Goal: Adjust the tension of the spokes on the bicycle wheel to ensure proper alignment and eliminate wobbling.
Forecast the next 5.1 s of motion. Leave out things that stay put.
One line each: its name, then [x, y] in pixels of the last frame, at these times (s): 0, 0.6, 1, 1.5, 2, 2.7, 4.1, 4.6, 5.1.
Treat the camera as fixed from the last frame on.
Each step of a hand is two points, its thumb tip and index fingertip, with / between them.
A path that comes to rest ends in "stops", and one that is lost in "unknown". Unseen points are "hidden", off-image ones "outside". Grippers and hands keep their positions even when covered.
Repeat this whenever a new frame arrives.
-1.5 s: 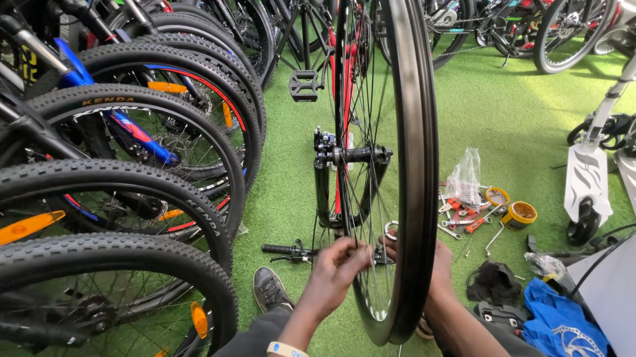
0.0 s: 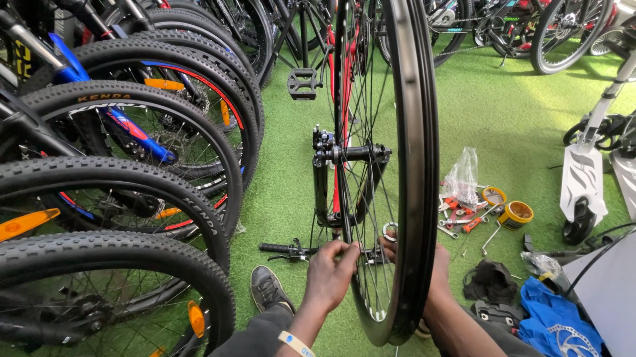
left hand: [359, 244]/[356, 262] [376, 267]/[372, 290] [362, 262]/[356, 271] [352, 254]/[362, 256] [382, 273]/[389, 291] [360, 261]/[368, 272] [345, 255]/[351, 252] [354, 256]/[356, 264] [377, 276]/[374, 305]
right hand: [414, 237]/[394, 231] [401, 238]/[397, 231] [403, 235]/[397, 232] [405, 240]/[395, 233] [400, 241]/[391, 234] [399, 233]/[400, 230] [408, 238]/[398, 232] [395, 236]/[396, 233] [394, 238]/[389, 233]

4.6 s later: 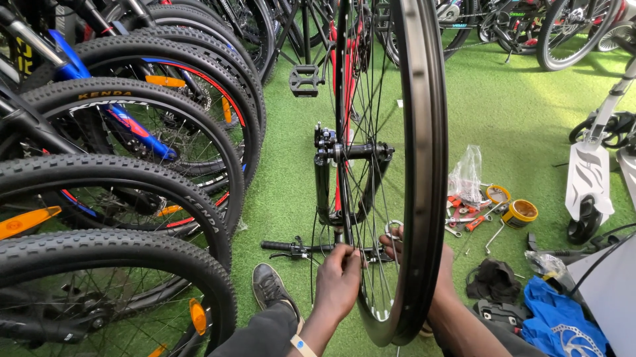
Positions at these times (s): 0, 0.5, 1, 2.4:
left hand: [358, 252]/[360, 260] [382, 272]/[379, 302] [365, 268]/[392, 304] [339, 250]/[353, 263]

